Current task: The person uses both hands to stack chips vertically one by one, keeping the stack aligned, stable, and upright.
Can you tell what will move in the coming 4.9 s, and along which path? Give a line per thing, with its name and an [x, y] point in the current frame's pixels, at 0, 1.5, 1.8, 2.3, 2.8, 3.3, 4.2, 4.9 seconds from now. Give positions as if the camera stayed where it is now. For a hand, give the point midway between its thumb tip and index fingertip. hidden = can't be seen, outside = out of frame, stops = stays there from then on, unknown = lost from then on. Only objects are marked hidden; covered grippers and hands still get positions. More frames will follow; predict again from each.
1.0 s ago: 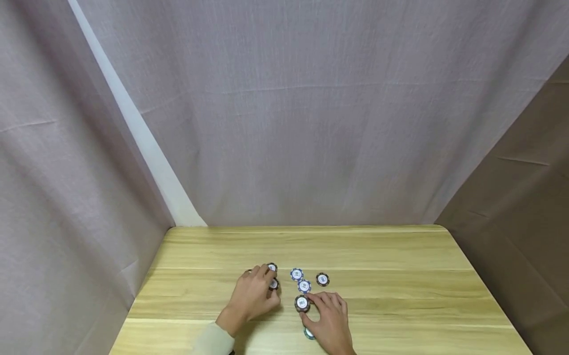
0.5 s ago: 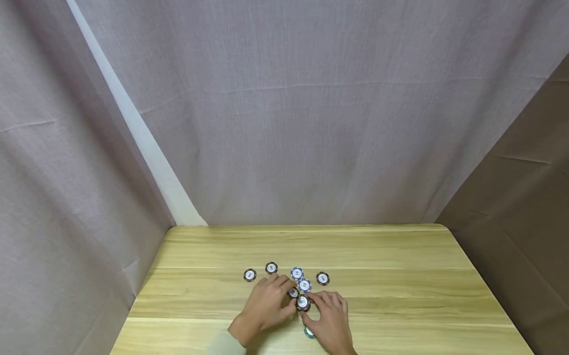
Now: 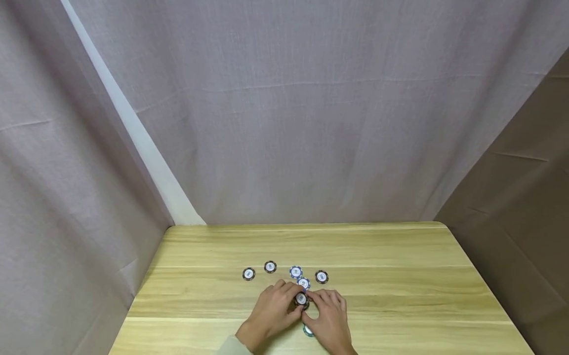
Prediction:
dark brown poker chip: [270, 266] [270, 267] [271, 266] [271, 270] [276, 278] [290, 292] [301, 299] [301, 299]
left hand: [312, 296] [283, 266] [281, 267] [279, 271] [284, 280] [300, 292] [307, 292] [269, 273]

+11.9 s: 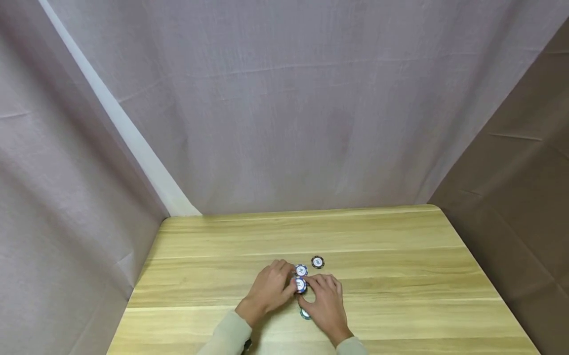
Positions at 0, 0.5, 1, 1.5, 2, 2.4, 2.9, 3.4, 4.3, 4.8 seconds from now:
blue and white poker chip: [301, 270] [301, 270] [301, 271] [298, 272] [283, 268] [287, 276] [298, 284] stops
left hand: [304, 273] [304, 264] [312, 270] [308, 267] [289, 265] [295, 277] [306, 283] [308, 281] [318, 255] [328, 260]

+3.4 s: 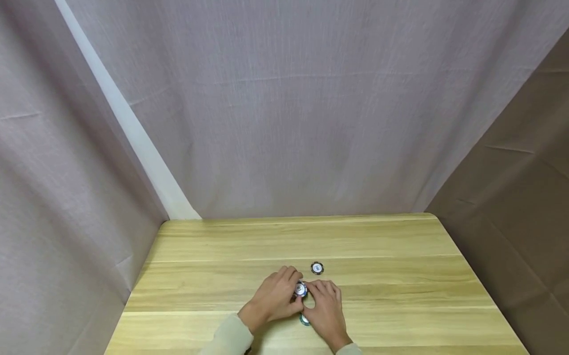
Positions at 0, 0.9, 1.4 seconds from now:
left hand: [309, 286] [319, 260] [329, 265]

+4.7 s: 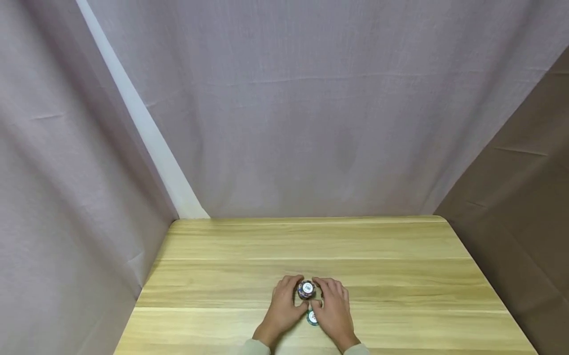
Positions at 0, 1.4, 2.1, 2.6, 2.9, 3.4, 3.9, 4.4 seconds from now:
dark brown poker chip: hidden [327, 296] [326, 292] [309, 284] stops
right hand: [324, 288] [336, 296] [336, 292] [319, 285] [315, 286] [318, 284] [324, 312] [323, 317]

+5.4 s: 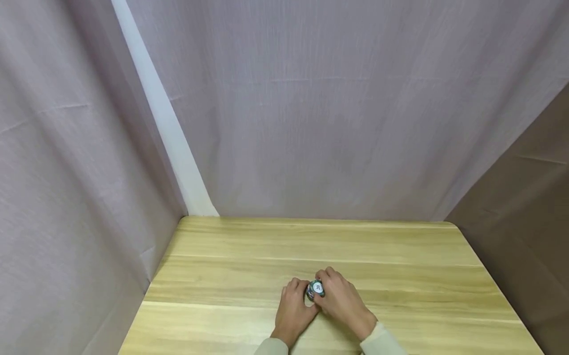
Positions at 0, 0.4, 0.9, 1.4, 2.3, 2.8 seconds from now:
left hand: [325, 292] [323, 289] [317, 286] [318, 285] stops

